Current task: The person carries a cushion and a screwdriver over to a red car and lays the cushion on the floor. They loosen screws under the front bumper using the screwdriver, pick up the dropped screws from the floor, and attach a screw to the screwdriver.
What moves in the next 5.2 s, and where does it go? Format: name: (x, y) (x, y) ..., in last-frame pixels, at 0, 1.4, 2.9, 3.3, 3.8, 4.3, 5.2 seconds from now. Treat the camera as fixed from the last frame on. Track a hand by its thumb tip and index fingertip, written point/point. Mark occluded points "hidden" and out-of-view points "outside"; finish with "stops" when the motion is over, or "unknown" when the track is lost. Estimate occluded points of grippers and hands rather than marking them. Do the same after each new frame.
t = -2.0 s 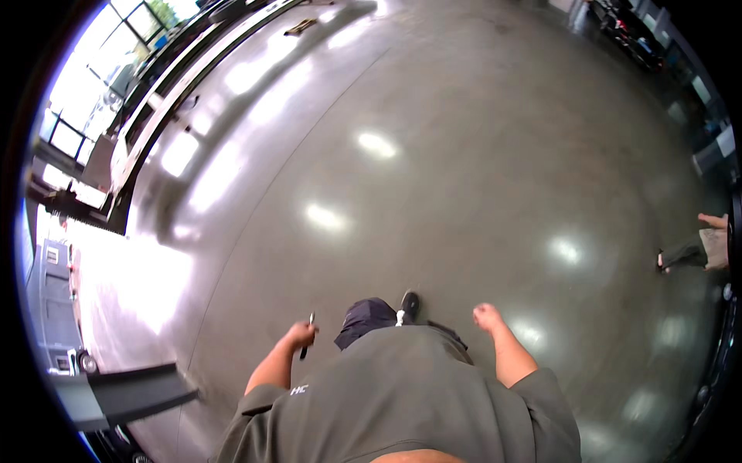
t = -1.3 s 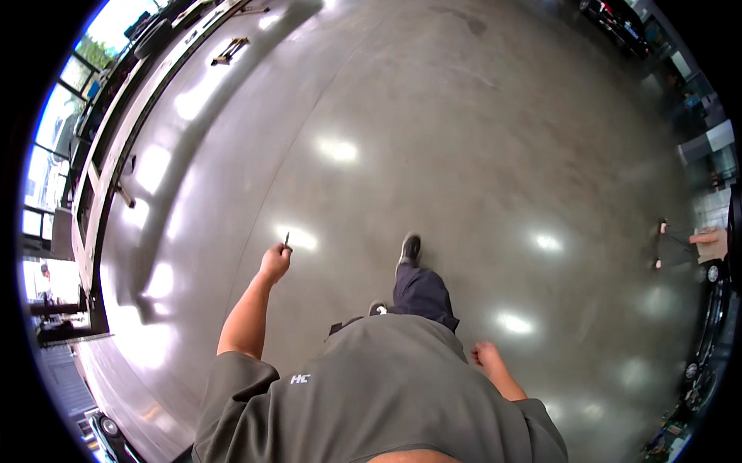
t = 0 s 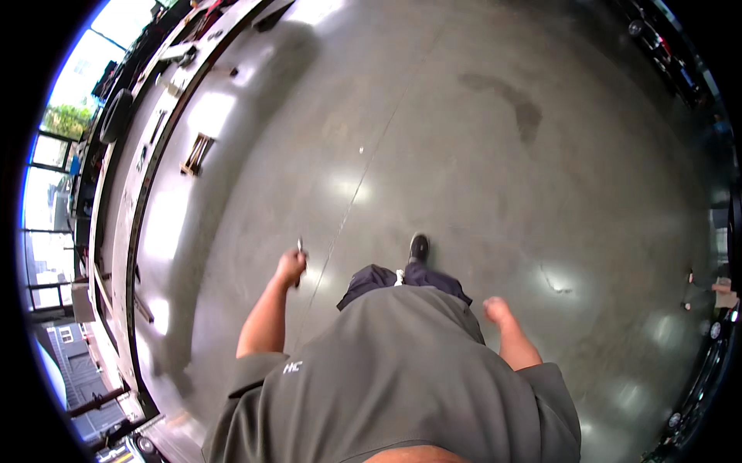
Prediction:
black-handled screwdriver: (299, 257) (314, 29) outside outside outside outside outside
left hand: (302, 255)/(304, 258) (318, 26)/(316, 32) outside outside outside outside outside
right hand: (482, 305)/(482, 309) outside outside outside outside outside outside

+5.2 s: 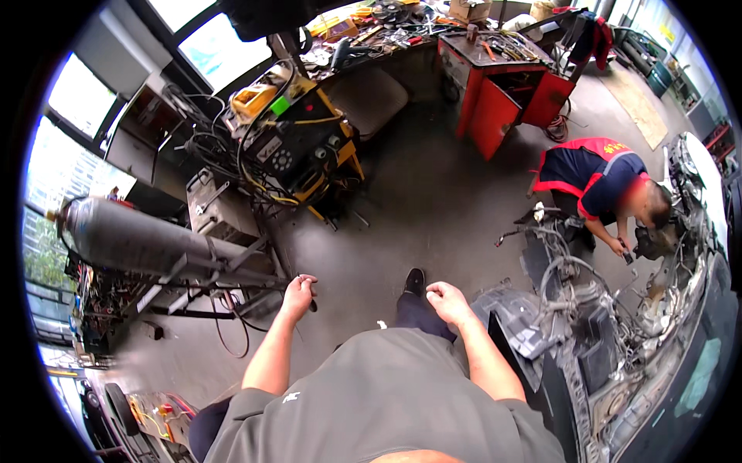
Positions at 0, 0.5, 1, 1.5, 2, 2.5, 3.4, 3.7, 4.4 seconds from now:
black-handled screwdriver: (311, 296) (374, 148) (446, 78) (468, 62) (468, 65) (471, 66) (465, 67) (473, 68) (377, 246)
beige woven car seat cushion: (365, 98) (365, 98) (365, 98) (365, 98) (377, 103) (363, 106) (408, 89) (442, 108) (455, 158)
left hand: (311, 278)/(318, 280) (373, 139)/(381, 144) (434, 73)/(443, 70) (379, 109)/(379, 114) (400, 101)/(404, 96) (387, 117)/(386, 117) (413, 94)/(416, 95) (419, 99)/(424, 101) (454, 129)/(459, 130)
right hand: (429, 295)/(429, 290) (423, 157)/(422, 154) (444, 83)/(444, 82) (471, 61)/(471, 58) (470, 61)/(469, 58) (472, 65)/(471, 62) (469, 65)/(470, 63) (475, 61)/(476, 58) (375, 242)/(379, 246)

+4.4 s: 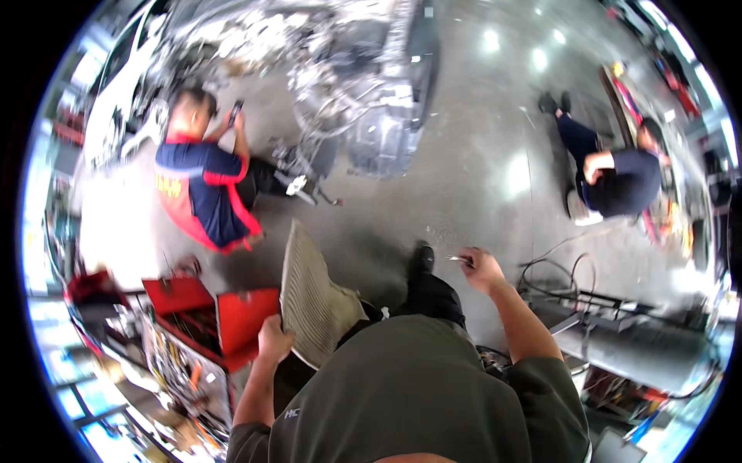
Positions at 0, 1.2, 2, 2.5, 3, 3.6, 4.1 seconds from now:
black-handled screwdriver: (464, 259) (582, 143) (573, 62) (568, 86) (583, 32) (583, 46) (595, 18)
beige woven car seat cushion: (315, 301) (499, 104) (499, 44) (515, 17) (529, 7) (546, 6) (552, 4)
left hand: (290, 333)/(285, 329) (473, 106)/(467, 104) (490, 47)/(483, 47) (502, 16)/(496, 15) (519, 7)/(513, 7) outside (547, 3)/(543, 2)
right hand: (463, 265)/(461, 259) (580, 143)/(578, 145) (570, 62)/(570, 65) (564, 85)/(563, 88) (580, 30)/(580, 33) (580, 43)/(579, 43) (594, 17)/(593, 18)

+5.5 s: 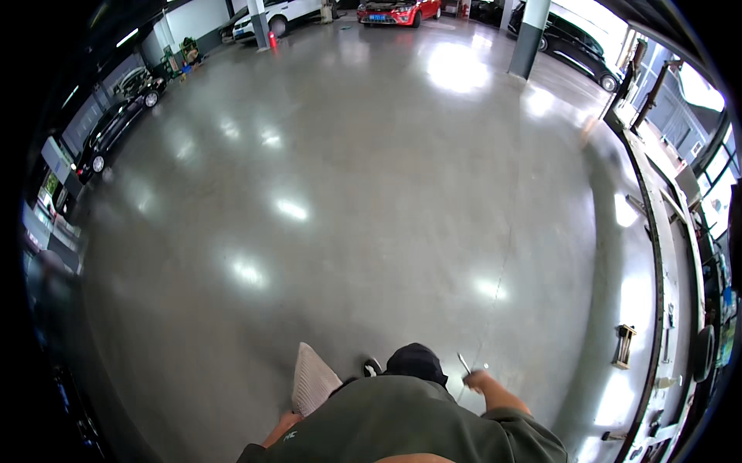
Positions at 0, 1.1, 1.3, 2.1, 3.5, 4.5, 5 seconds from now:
black-handled screwdriver: (468, 369) (414, 161) (405, 149) (372, 77) (367, 48) (363, 34) (361, 28)
beige woven car seat cushion: (313, 380) (304, 164) (299, 141) (307, 96) (317, 43) (342, 20) (348, 16)
left hand: (307, 417)/(298, 418) (284, 169)/(283, 175) (284, 145)/(282, 150) (293, 96)/(291, 100) (308, 41)/(308, 42) (336, 9)/(338, 9) (341, 7)/(344, 6)
right hand: (462, 383)/(466, 383) (409, 164)/(409, 166) (401, 152)/(401, 154) (368, 79)/(369, 81) (365, 48)/(364, 50) (352, 31)/(352, 33) (358, 28)/(359, 30)

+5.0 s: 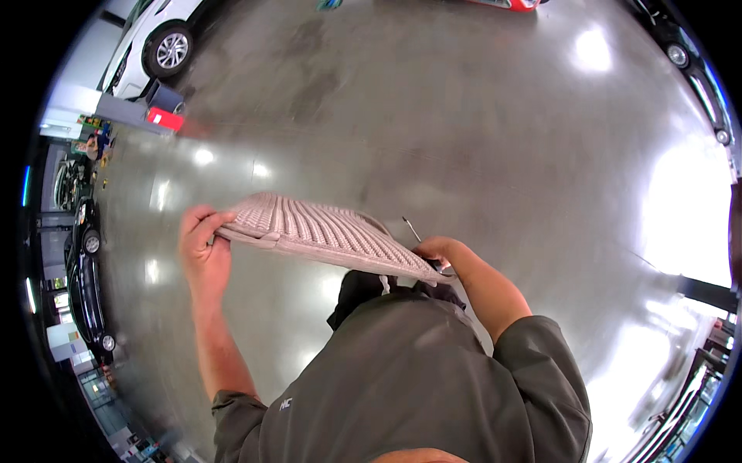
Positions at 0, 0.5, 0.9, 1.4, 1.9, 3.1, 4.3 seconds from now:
black-handled screwdriver: (420, 240) (418, 147) (420, 141) (454, 141) (448, 141) (558, 94) (602, 275)
beige woven car seat cushion: (325, 235) (341, 161) (325, 147) (362, 148) (325, 114) (441, 156) (492, 208)
left hand: (223, 232)/(231, 216) (256, 62)/(270, 47) (258, 37)/(277, 20) (308, 2)/outside outside (332, 72)/(337, 75) (475, 99)/(475, 104)
right hand: (408, 257)/(416, 263) (404, 167)/(411, 174) (403, 155)/(408, 166) (435, 145)/(431, 152) (430, 137)/(426, 141) (539, 80)/(541, 82) (597, 255)/(599, 253)

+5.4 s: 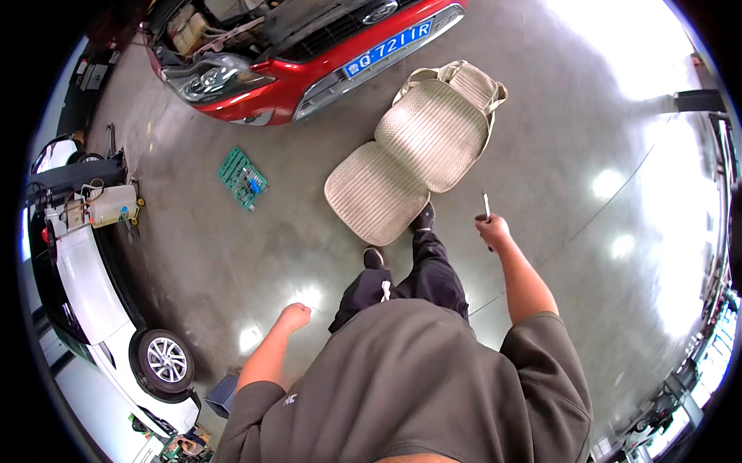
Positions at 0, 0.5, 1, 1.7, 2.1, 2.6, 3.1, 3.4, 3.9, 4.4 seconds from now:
black-handled screwdriver: (487, 216) (483, 256) (466, 223) (453, 262) (387, 231) (404, 143) (416, 140) stops
left hand: (307, 309)/(305, 311) (289, 312)/(291, 315) (304, 320)/(307, 323) (250, 215)/(252, 217) (311, 195)/(312, 197) (345, 197)/(350, 188) (349, 192)/(351, 192) (347, 167)/(348, 168) (303, 128)/(302, 127) (296, 121)/(296, 125)
right hand: (476, 225)/(477, 221) (470, 263)/(471, 257) (455, 234)/(455, 232) (441, 267)/(445, 266) (386, 239)/(392, 234) (406, 151)/(409, 145) (417, 145)/(426, 141) stops

